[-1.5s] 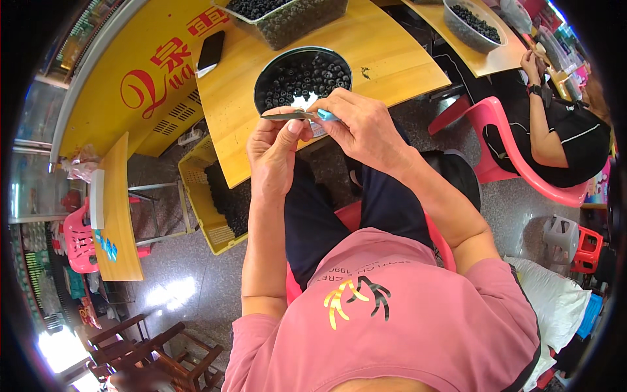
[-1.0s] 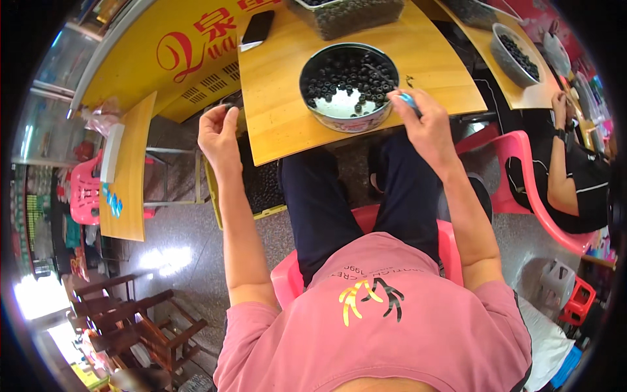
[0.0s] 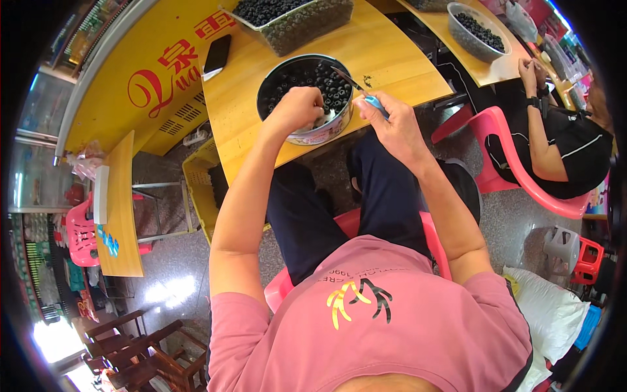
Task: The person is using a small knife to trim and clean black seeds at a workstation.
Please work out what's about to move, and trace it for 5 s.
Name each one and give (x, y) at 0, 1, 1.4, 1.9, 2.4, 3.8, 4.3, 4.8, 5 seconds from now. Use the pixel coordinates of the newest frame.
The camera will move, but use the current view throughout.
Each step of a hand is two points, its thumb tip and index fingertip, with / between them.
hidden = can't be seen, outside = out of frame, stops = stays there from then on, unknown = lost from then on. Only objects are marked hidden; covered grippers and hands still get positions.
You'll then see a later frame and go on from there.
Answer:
small knife with blue handle: (361, 90) (351, 88) (341, 90) (345, 94) (338, 91) (334, 99) (372, 93) (395, 125) (394, 128)
round black seed: hidden (317, 108) (316, 116) (322, 123) (319, 121) (304, 138) hidden hidden hidden
left hand: (322, 110)/(321, 102) (313, 118)/(307, 104) (315, 126)/(313, 114) (323, 133)/(320, 121) (322, 132)/(318, 120) (298, 139)/(295, 128) (179, 156)/(163, 149) outside outside
right hand: (363, 103)/(364, 101) (327, 114)/(325, 107) (321, 118)/(320, 114) (334, 114)/(331, 120) (326, 117)/(324, 120) (346, 106)/(346, 96) (373, 101)/(375, 99) (391, 134)/(384, 135) (391, 136)/(383, 139)

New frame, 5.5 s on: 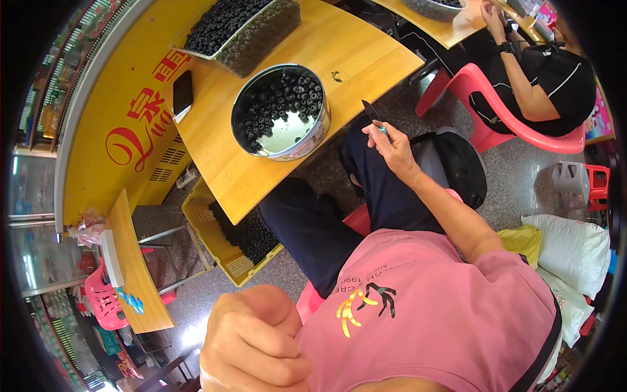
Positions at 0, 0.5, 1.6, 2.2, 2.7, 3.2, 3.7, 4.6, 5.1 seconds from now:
small knife with blue handle: (376, 121) (372, 120) (372, 119) (365, 121) (363, 130) (311, 105) (309, 97) (286, 117) (295, 103)
round black seed: hidden hidden hidden hidden (276, 114) (293, 131) (291, 124) (281, 123) (281, 131)
left hand: outside outside (245, 136)/(245, 136) (254, 136)/(251, 135) (275, 123)/(273, 113) (295, 138)/(288, 126) (295, 134)/(287, 121) (282, 133)/(278, 126) (284, 140)/(278, 126)
right hand: (372, 129)/(365, 132) (370, 129)/(362, 132) (369, 127)/(360, 130) (365, 131)/(359, 135) (362, 140)/(355, 141) (301, 130)/(300, 129) (299, 115)/(303, 122) (306, 118)/(300, 109) (289, 124)/(289, 125)

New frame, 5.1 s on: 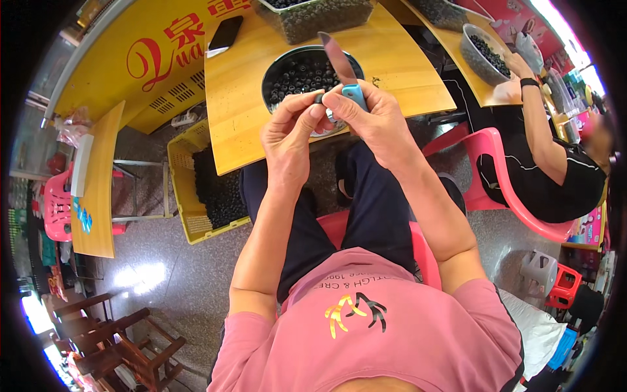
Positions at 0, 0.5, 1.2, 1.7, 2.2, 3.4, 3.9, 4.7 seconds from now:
small knife with blue handle: (348, 80) (378, 81) (395, 88) (371, 81) (362, 88) (332, 113) (332, 106) (346, 96)
round black seed: (320, 99) (202, 107) hidden hidden hidden hidden hidden hidden
round black seed: hidden hidden hidden (338, 96) (333, 108) (323, 109) (323, 115) (309, 117)
left hand: (318, 109)/(318, 94) (209, 112)/(203, 106) (328, 104)/(324, 98) (334, 100)/(336, 93) (334, 116)/(332, 108) (320, 117)/(322, 109) (318, 121)/(322, 109) (300, 126)/(299, 111)
right hand: (333, 95)/(330, 98) (361, 89)/(355, 97) (380, 94)/(374, 100) (356, 88)/(349, 90) (344, 98)/(337, 97) (344, 120)/(346, 107) (351, 113)/(348, 103) (335, 106)/(328, 115)

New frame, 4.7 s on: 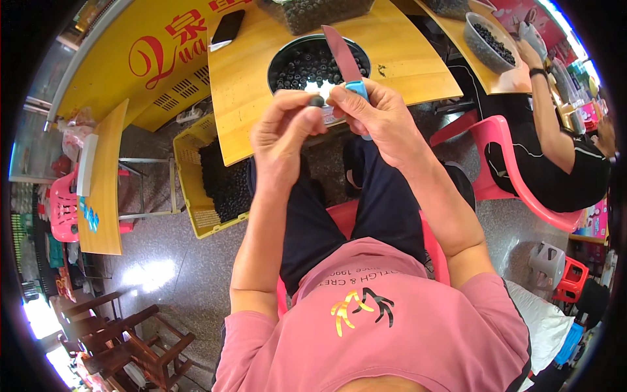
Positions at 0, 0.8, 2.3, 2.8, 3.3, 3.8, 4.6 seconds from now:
small knife with blue handle: (353, 79) (386, 78) (363, 79) (362, 75) (336, 98) (338, 96) (359, 66)
round black seed: hidden hidden (340, 96) (341, 94) (334, 93) (335, 92) (328, 91)
left hand: (307, 111)/(306, 96) (301, 88)/(300, 80) (342, 105)/(338, 94) (343, 100)/(339, 91) (333, 100)/(330, 93) (334, 99)/(333, 91) (328, 101)/(325, 90)
right hand: (342, 89)/(335, 99) (373, 85)/(369, 91) (349, 88)/(347, 92) (352, 85)/(346, 89) (352, 106)/(355, 91) (354, 104)/(355, 89) (361, 82)/(363, 81)

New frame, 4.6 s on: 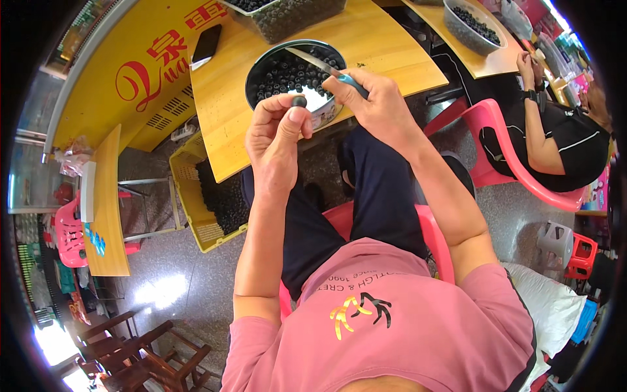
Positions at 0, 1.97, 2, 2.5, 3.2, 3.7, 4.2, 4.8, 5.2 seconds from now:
small knife with blue handle: (330, 71) (326, 71) (325, 71) (376, 65) (379, 71) (341, 67) (346, 68) (341, 73) (332, 74)
left hand: (300, 112)/(297, 102) (298, 108)/(297, 94) (298, 108)/(297, 94) (174, 142)/(165, 138) (300, 93)/(297, 87) (324, 99)/(314, 84) (311, 99)/(311, 85) (309, 105)/(306, 91) (307, 108)/(306, 96)
right hand: (334, 87)/(337, 85) (311, 88)/(311, 96) (311, 88)/(310, 96) (359, 74)/(355, 82) (366, 79)/(361, 88) (328, 79)/(323, 81) (325, 89)/(321, 88) (323, 89)/(322, 93) (320, 88)/(317, 94)

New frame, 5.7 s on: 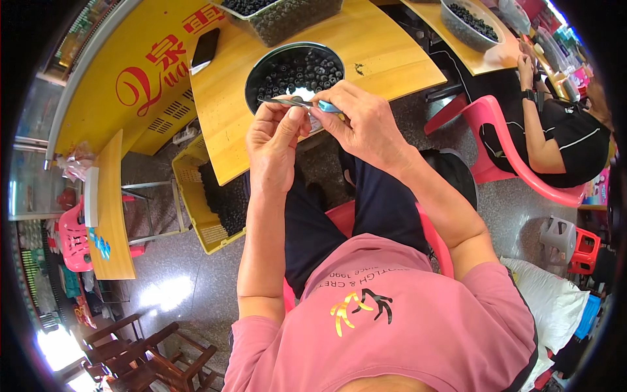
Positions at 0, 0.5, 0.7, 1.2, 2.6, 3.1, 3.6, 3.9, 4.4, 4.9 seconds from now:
small knife with blue handle: (307, 105) (311, 100) (325, 76) (318, 83) (353, 71) (338, 74) (333, 81) (333, 77) (329, 76) (306, 105)
round black seed: hidden hidden hidden hidden (312, 86) (310, 97) (309, 101) (308, 103) (307, 106) (297, 102)
left hand: (297, 109)/(295, 103) (295, 112)/(292, 103) (288, 113)/(288, 100) (291, 121)/(290, 104) (309, 97)/(309, 88) (315, 107)/(313, 93) (321, 117)/(317, 106) (315, 109)/(308, 101) (305, 112)/(304, 104) (295, 109)/(295, 101)
right hand: (319, 110)/(323, 100) (324, 103)/(325, 95) (326, 90)/(331, 89) (307, 99)/(304, 103) (339, 84)/(336, 89) (319, 88)/(319, 91) (319, 95)/(321, 97) (313, 93)/(317, 96) (318, 93)/(317, 100) (323, 109)/(325, 97)

